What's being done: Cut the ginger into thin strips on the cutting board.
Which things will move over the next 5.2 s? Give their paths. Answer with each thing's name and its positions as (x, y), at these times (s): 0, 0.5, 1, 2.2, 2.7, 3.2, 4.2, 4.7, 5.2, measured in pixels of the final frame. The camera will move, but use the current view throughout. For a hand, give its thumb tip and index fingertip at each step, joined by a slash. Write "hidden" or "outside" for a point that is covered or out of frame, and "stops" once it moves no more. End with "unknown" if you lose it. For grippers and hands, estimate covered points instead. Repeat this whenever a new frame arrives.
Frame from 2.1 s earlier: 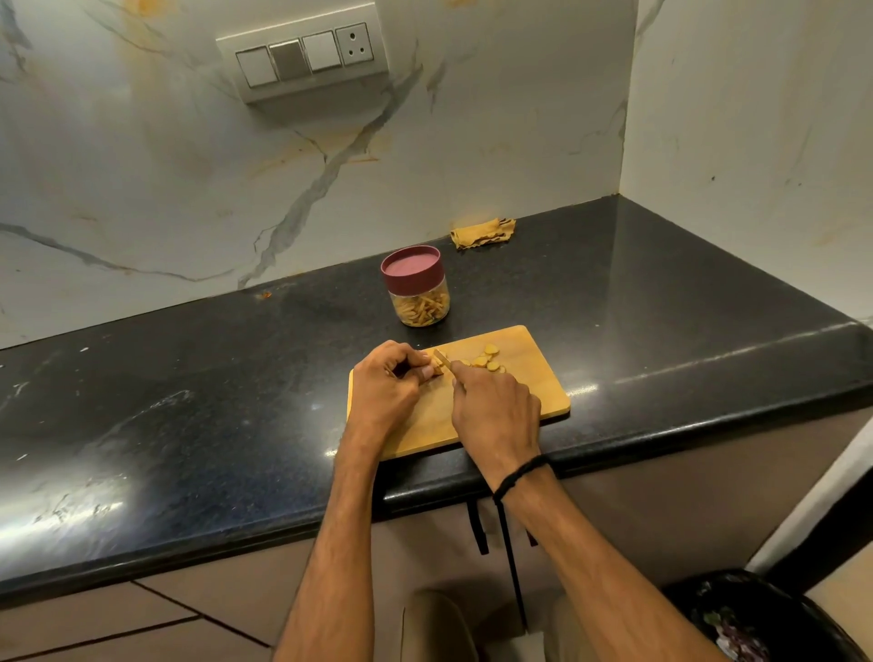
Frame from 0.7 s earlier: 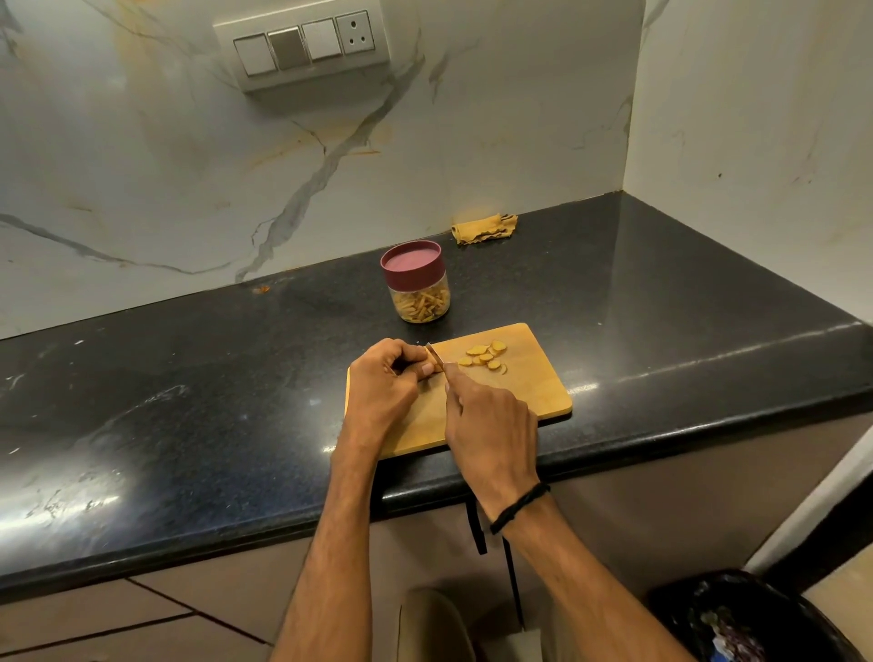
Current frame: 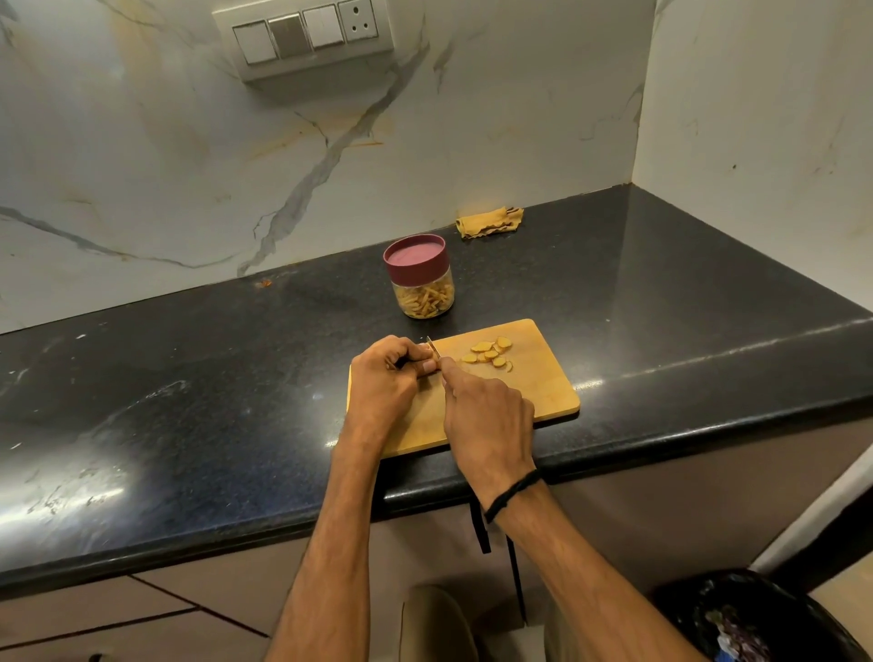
small green-handled knife: (439, 359) (441, 363) (443, 368) (479, 383) (451, 362) (445, 366) (445, 365) (472, 375) (446, 363)
right hand: (450, 372)/(445, 337) (456, 386)/(449, 343) (457, 396)/(451, 352) (490, 382)/(492, 365) (455, 373)/(462, 342) (448, 382)/(453, 346) (458, 382)/(453, 349) (481, 395)/(480, 358) (452, 378)/(452, 346)

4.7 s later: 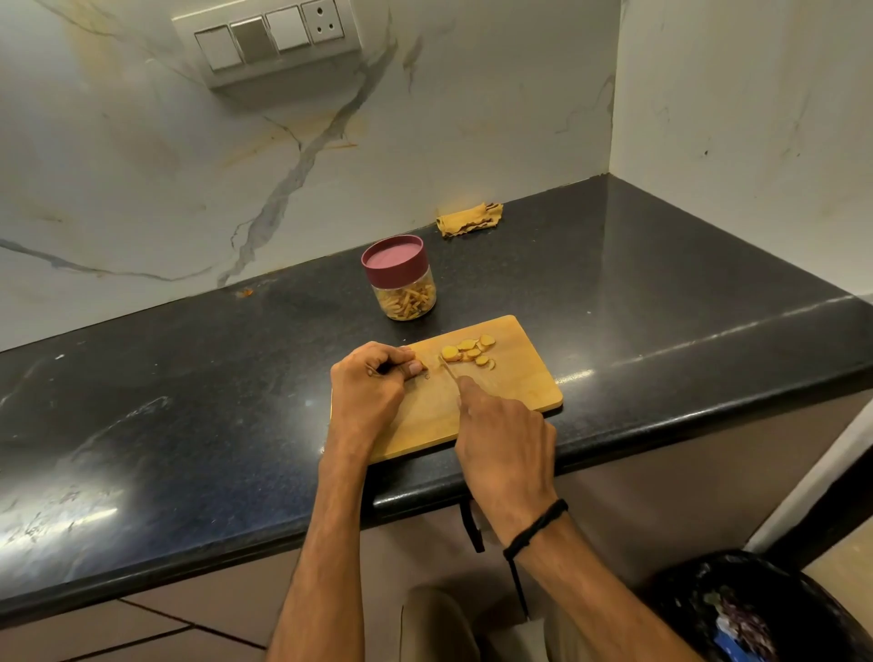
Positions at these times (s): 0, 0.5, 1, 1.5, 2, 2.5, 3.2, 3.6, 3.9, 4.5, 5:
small green-handled knife: (453, 375) (425, 365) (421, 361) (425, 371) (437, 377) (437, 360) (439, 353) (422, 362) stops
right hand: (462, 395)/(460, 358) (432, 379)/(432, 347) (430, 372)/(425, 351) (434, 397)/(433, 350) (450, 398)/(447, 356) (445, 369)/(445, 338) (445, 369)/(449, 331) (433, 373)/(431, 335) (433, 373)/(432, 338) (434, 378)/(426, 343) (429, 379)/(428, 353)

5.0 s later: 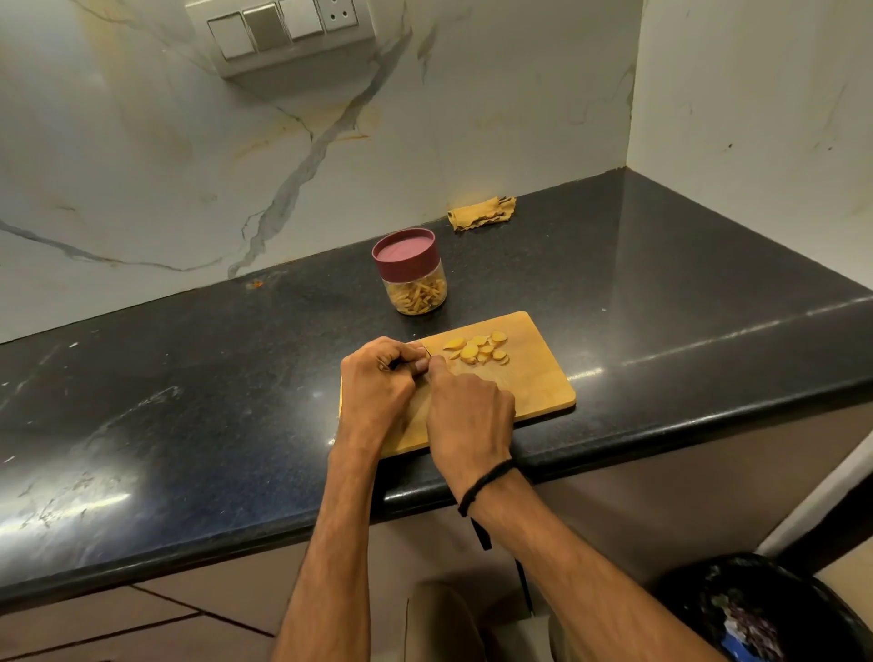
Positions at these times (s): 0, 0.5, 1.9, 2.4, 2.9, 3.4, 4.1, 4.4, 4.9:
small green-handled knife: (430, 356) (448, 378) (428, 354) (426, 356) (434, 366) (452, 383) (443, 364) (435, 362) (427, 357)
right hand: (440, 376)/(439, 349) (466, 411)/(460, 361) (448, 378)/(439, 337) (438, 380)/(434, 345) (447, 400)/(446, 349) (468, 408)/(460, 373) (451, 370)/(451, 342) (442, 368)/(440, 337) (443, 381)/(436, 336)

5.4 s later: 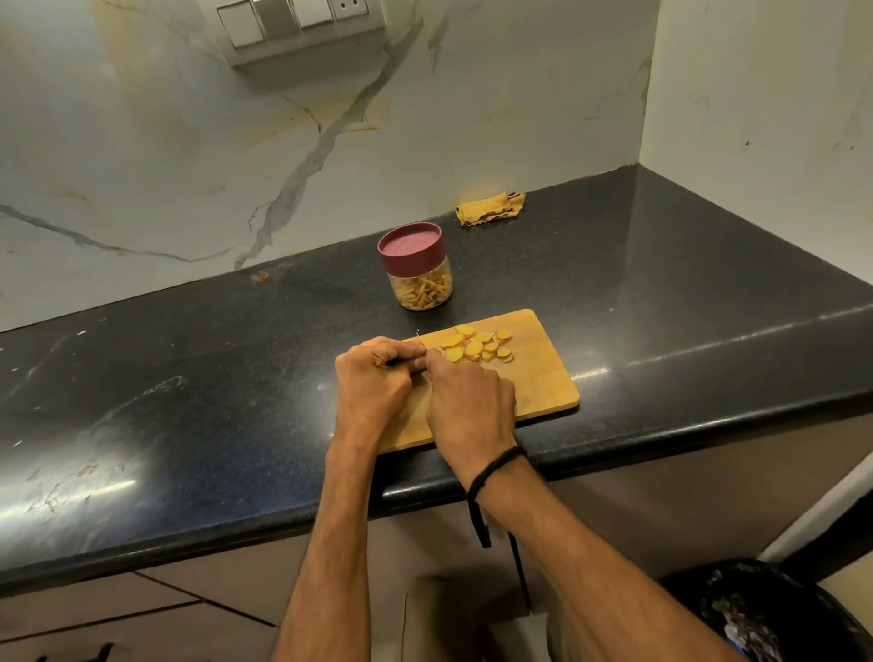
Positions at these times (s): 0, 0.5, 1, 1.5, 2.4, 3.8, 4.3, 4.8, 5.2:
small green-handled knife: (424, 348) (442, 370) (463, 376) (487, 321) (440, 357) (427, 354) (425, 353) (427, 359) (442, 378)
right hand: (435, 367)/(426, 345) (456, 398)/(450, 353) (471, 380)/(468, 355) (500, 322)/(494, 303) (441, 364)/(449, 357) (438, 367)/(435, 346) (438, 373)/(435, 354) (429, 382)/(436, 366) (448, 408)/(451, 388)

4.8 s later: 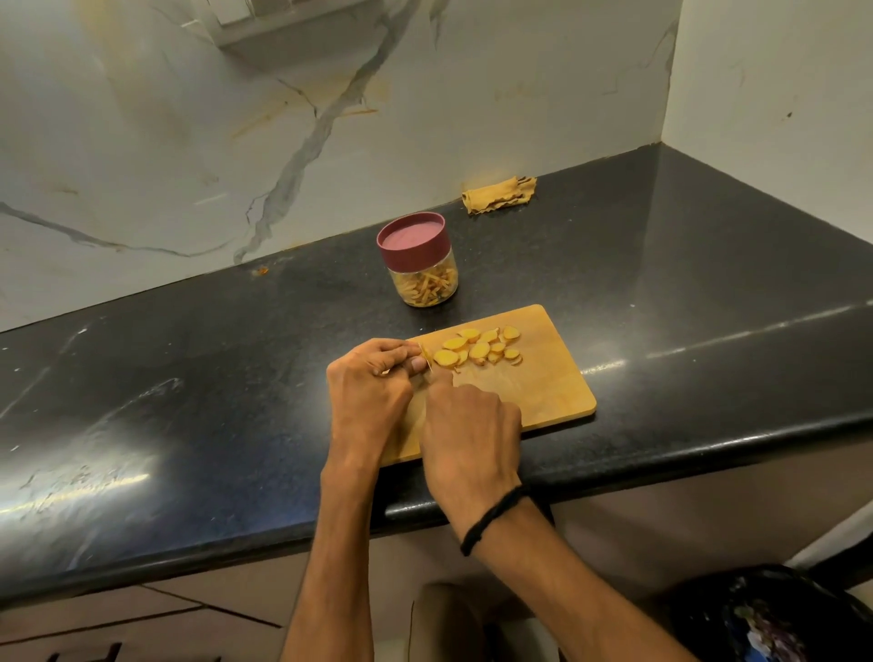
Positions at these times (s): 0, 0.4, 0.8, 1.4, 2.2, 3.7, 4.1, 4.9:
small green-handled knife: (428, 364) (444, 387) (454, 394) (437, 367) (420, 355) (440, 367) (432, 365) (419, 358)
right hand: (431, 391)/(438, 371) (451, 420)/(454, 397) (459, 412)/(463, 400) (441, 378)/(442, 362) (427, 377)/(428, 360) (447, 381)/(450, 356) (438, 375)/(441, 350) (427, 382)/(432, 363)

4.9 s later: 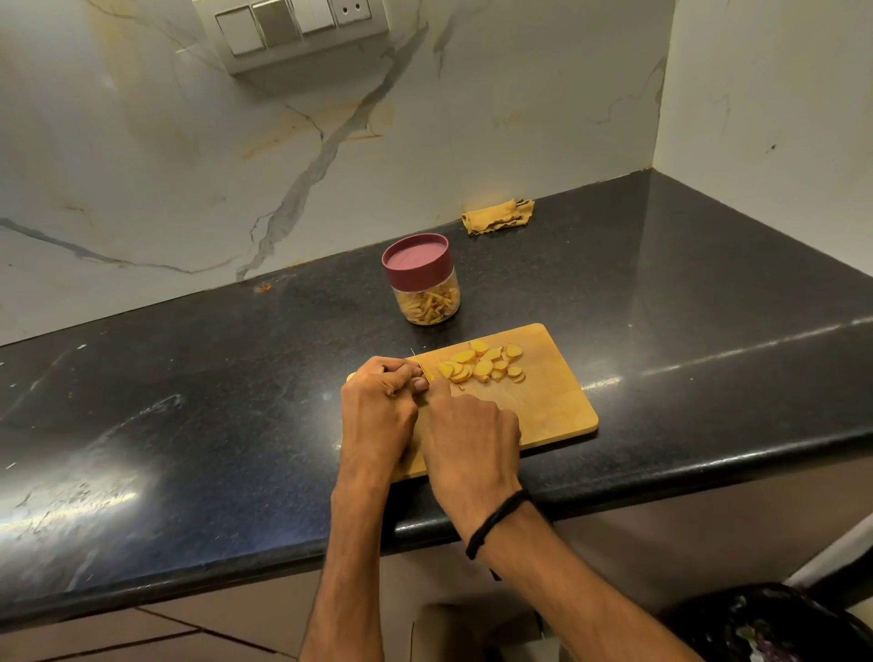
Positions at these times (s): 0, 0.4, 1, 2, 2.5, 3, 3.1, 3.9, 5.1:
small green-handled knife: (424, 375) (429, 384) (447, 387) (445, 378) (442, 379) (440, 385) (438, 386) (416, 385) (440, 400)
left hand: (414, 378)/(420, 367) (415, 380)/(419, 367) (419, 375)/(422, 364) (398, 362)/(404, 365) (396, 376)/(417, 349) (397, 376)/(400, 360) (392, 377)/(398, 356) (409, 374)/(412, 373) (404, 374)/(412, 376)
right hand: (432, 399)/(437, 380) (434, 417)/(444, 399) (451, 406)/(454, 383) (451, 388)/(454, 366) (450, 390)/(451, 377) (451, 391)/(451, 382) (447, 391)/(449, 383) (422, 415)/(433, 356) (441, 434)/(452, 381)

